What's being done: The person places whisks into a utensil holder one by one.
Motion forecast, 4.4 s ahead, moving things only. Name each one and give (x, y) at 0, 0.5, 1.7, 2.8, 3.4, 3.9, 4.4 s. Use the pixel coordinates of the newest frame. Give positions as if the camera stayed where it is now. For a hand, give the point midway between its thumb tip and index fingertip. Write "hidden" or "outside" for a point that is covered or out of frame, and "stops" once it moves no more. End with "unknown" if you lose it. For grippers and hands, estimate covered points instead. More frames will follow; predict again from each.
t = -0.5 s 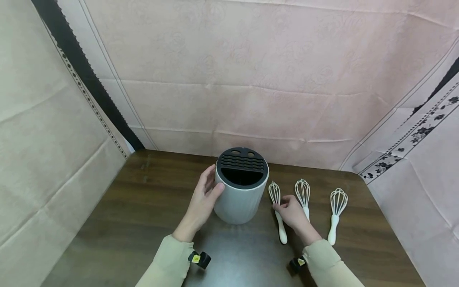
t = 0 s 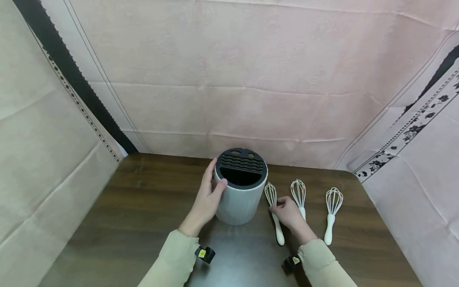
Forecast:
white whisk: (274, 212) (275, 212) (289, 193) (270, 154) (261, 157) (255, 163) (245, 173)
right hand: (273, 204) (273, 205) (287, 187) (273, 152) (263, 156) (260, 157) (261, 159)

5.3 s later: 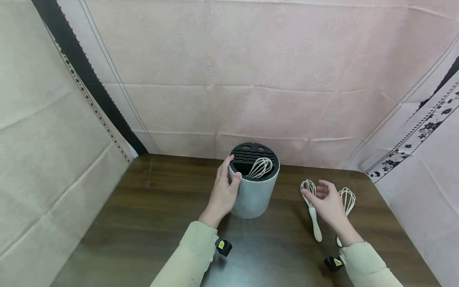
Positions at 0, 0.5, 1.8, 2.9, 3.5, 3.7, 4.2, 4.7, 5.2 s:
white whisk: (312, 210) (312, 210) (314, 199) (325, 160) (325, 151) (317, 145) (287, 135) (263, 139) (246, 152)
right hand: (312, 185) (315, 198) (313, 190) (331, 158) (330, 150) (322, 145) (291, 134) (267, 136) (253, 146)

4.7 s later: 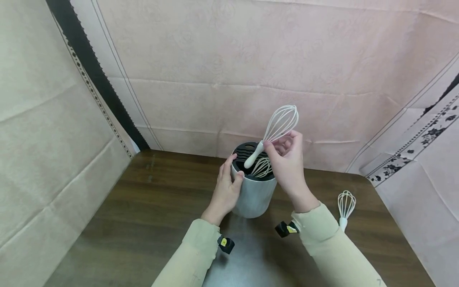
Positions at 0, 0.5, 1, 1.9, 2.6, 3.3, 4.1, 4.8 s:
white whisk: (268, 139) (251, 151) (247, 162) stops
white whisk: (344, 218) (344, 218) (344, 218) (344, 218) (344, 218) (348, 219) (351, 218) (341, 208)
right hand: (272, 137) (258, 145) (252, 147) (297, 163) (341, 191) (348, 210) (344, 214) (339, 202)

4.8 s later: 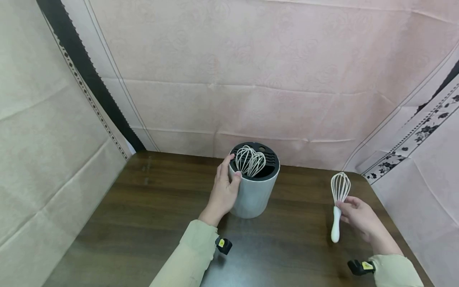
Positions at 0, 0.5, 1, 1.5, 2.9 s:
white whisk: (338, 206) (327, 193) (327, 181) (342, 171) (298, 159)
right hand: (336, 200) (327, 188) (324, 178) (327, 164) (289, 156)

